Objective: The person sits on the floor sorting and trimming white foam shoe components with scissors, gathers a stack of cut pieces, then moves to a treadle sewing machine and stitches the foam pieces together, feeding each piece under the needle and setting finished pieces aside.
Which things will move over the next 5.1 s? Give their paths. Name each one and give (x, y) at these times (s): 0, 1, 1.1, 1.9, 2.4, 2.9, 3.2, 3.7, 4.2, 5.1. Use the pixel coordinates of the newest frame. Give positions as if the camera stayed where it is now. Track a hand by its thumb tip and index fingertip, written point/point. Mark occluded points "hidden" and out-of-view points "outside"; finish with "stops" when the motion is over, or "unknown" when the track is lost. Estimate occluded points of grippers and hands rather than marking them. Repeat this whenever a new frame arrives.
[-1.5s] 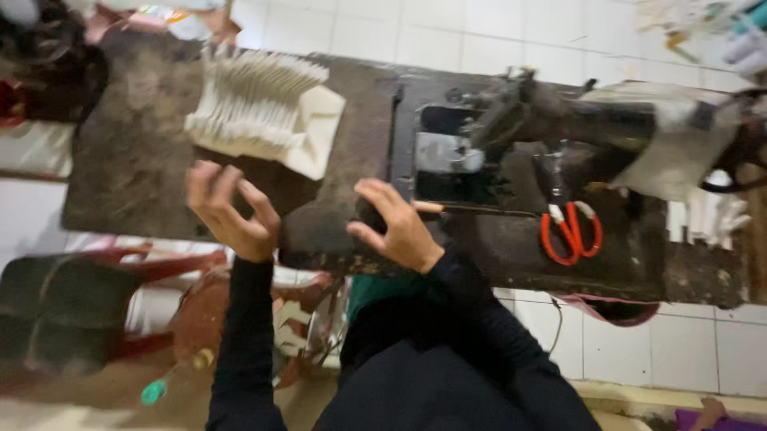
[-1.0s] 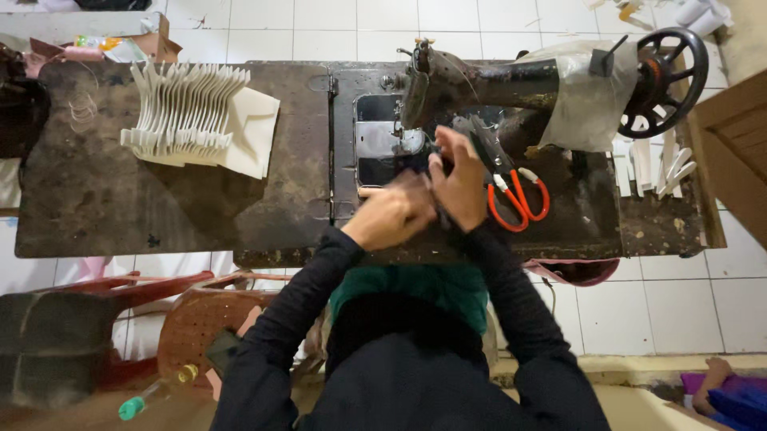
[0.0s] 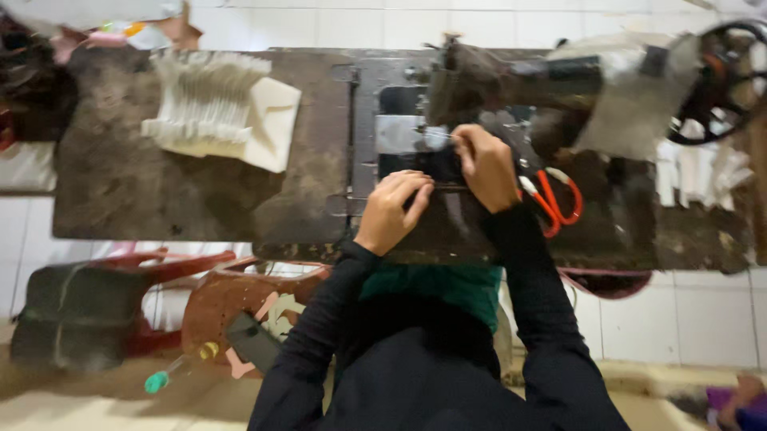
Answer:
white U-shaped foam shoe piece: hidden (338, 157) (355, 144) (406, 189) (429, 190) (446, 200) (443, 186) (445, 174) (448, 172) (440, 175)
left hand: (427, 189)/(426, 182) (363, 211)/(357, 198) (376, 211)/(361, 197) (394, 192)/(397, 184) (410, 188)/(413, 177) (415, 194)/(414, 178) (412, 194)/(420, 179) (413, 178)/(414, 170) stops
right hand: (458, 136)/(459, 134) (358, 165)/(343, 159) (362, 177)/(357, 159) (413, 193)/(414, 184) (426, 190)/(425, 177) (441, 174)/(451, 172) (426, 163)/(440, 152) (448, 140)/(450, 126) (454, 132)/(463, 128) (452, 150)/(446, 141)

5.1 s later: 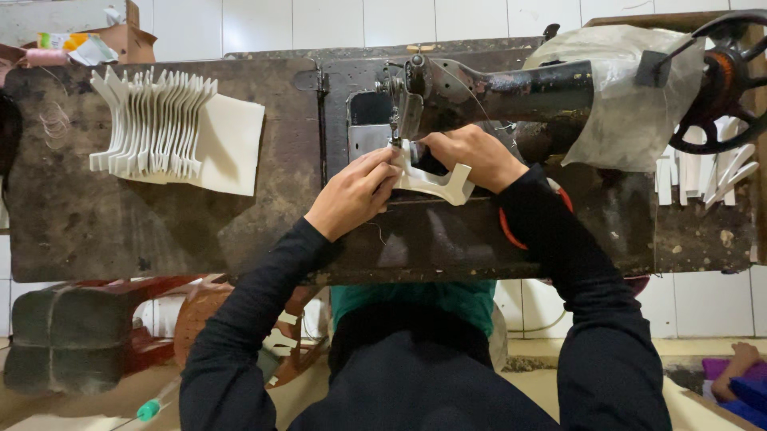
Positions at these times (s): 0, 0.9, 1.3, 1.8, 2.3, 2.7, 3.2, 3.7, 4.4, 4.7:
white U-shaped foam shoe piece: (424, 180) (426, 181) (426, 174) (424, 169) (427, 142) (428, 137) (430, 142) (423, 163) stops
left hand: (392, 185)/(392, 173) (389, 188)/(391, 174) (388, 182)/(392, 167) (390, 170)/(392, 157) (406, 167)/(409, 142) (411, 158)/(413, 140) (429, 167)/(433, 148) (426, 193)/(432, 167) (419, 193)/(429, 164) (412, 195)/(422, 168)
right hand: (435, 151)/(428, 142) (434, 144)/(429, 134) (447, 137)/(457, 138) (463, 190)/(473, 148) (425, 157)/(426, 141) (429, 148)/(429, 138) (431, 161)/(434, 145) (456, 131)/(455, 129) (452, 135)/(438, 120) (450, 135)/(436, 127)

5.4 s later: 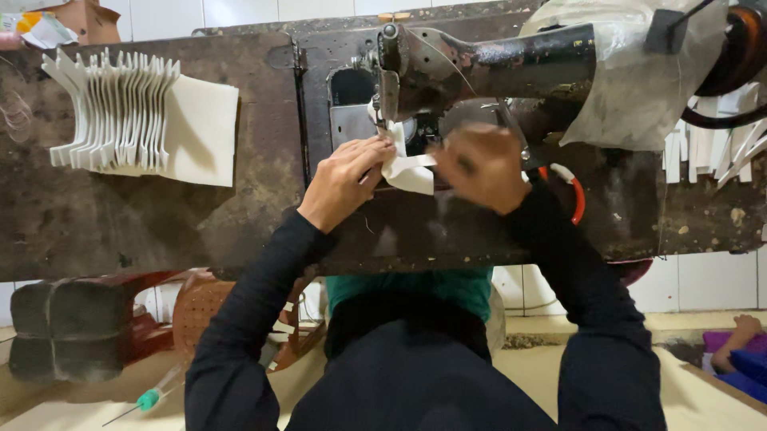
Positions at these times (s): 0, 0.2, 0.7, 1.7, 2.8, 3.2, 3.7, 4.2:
white U-shaped foam shoe piece: (400, 162) (395, 159) (394, 157) (399, 142) (384, 131) (383, 126) (371, 109) (350, 145)
left hand: (382, 165)/(389, 150) (377, 162)/(385, 145) (390, 188)/(396, 167) (383, 167)/(398, 144) (385, 149)/(369, 114) (376, 140)/(374, 102) (371, 135)/(370, 112) (389, 163)/(380, 157)
right hand: (429, 157)/(445, 150) (421, 188)/(417, 169) (427, 191)/(420, 178) (426, 171)/(420, 155) (428, 108)/(438, 108) (432, 115)/(432, 106) (424, 110)/(418, 93) (423, 112)/(420, 102)

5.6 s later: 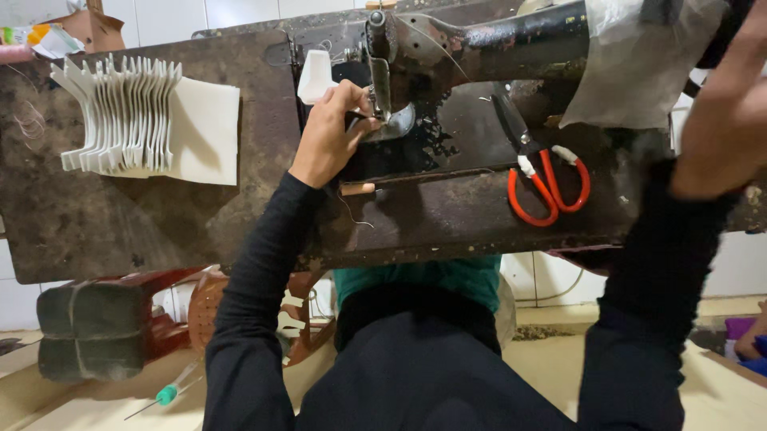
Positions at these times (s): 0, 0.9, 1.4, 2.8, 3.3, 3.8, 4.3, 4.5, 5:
white U-shaped foam shoe piece: (331, 91) (340, 84) (337, 123) stops
narrow white foam strip: hidden hidden hidden (753, 166) (534, 188) (453, 205) (448, 203) (439, 202) (445, 173)
left hand: (374, 123)/(360, 106) (308, 84)/(295, 66) (336, 152)/(296, 118) (575, 192)/(585, 178) (529, 180)/(532, 168) (465, 183)/(461, 177) (441, 185)/(425, 171) (434, 181)/(419, 152) (390, 164)/(383, 138)
right hand: (727, 27)/(721, 11) (443, 111)/(448, 95) (433, 100)/(431, 88) (748, 168)/(751, 180) (550, 186)/(572, 171) (469, 190)/(480, 178) (579, 325)/(594, 334) (549, 426)/outside (431, 181)/(436, 166)

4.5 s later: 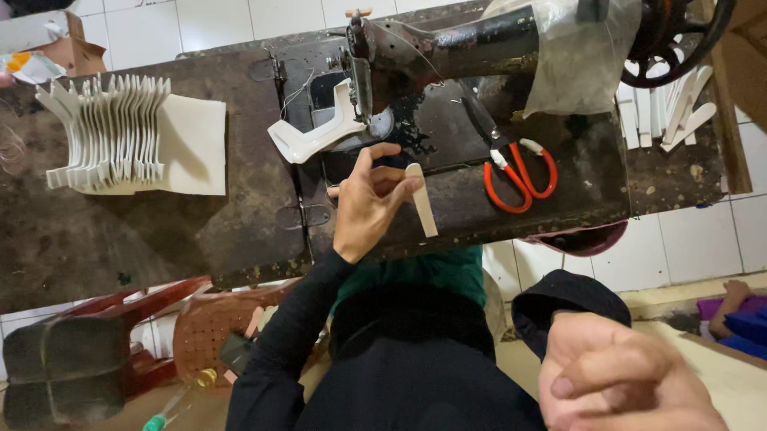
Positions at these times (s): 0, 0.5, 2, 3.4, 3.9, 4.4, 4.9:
white U-shaped foam shoe piece: (320, 134) (320, 134) (342, 123) (343, 117) (340, 112) stops
narrow white foam strip: (422, 200) (425, 174) (390, 129) (392, 124) (382, 125) stops
left hand: (416, 180)/(400, 156) (374, 167)/(366, 144) (357, 167)/(361, 139) (353, 160)/(357, 140) (353, 153)/(354, 138) (351, 148)/(353, 134) (351, 148)/(347, 131)
right hand: (541, 379)/(580, 399) (413, 182)/(416, 168) (385, 127)/(391, 123) (378, 69)/(377, 51) (396, 135)/(386, 125) (395, 132)/(388, 124) (394, 127)/(394, 121)

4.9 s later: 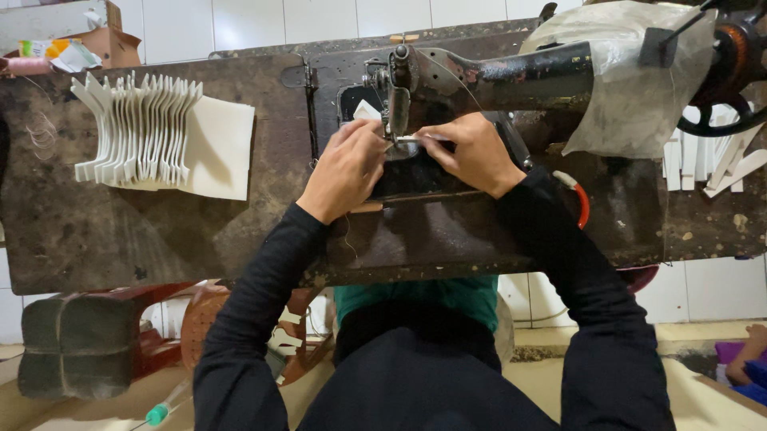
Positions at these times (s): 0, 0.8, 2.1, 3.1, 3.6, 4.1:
white U-shaped foam shoe piece: (370, 122) (421, 179) (421, 169) (402, 151) stops
narrow white foam strip: (411, 139) (382, 146) hidden hidden hidden hidden
left hand: (379, 159)/(377, 142) (382, 177)/(382, 155) (381, 158)/(377, 150) (378, 150)/(375, 136) (378, 143)/(374, 133) (377, 142)/(374, 132)
right hand: (425, 141)/(426, 134) (427, 104)/(426, 77) (428, 109)/(427, 82) (425, 103)/(424, 70) (435, 111)/(433, 96) (430, 111)/(429, 95)

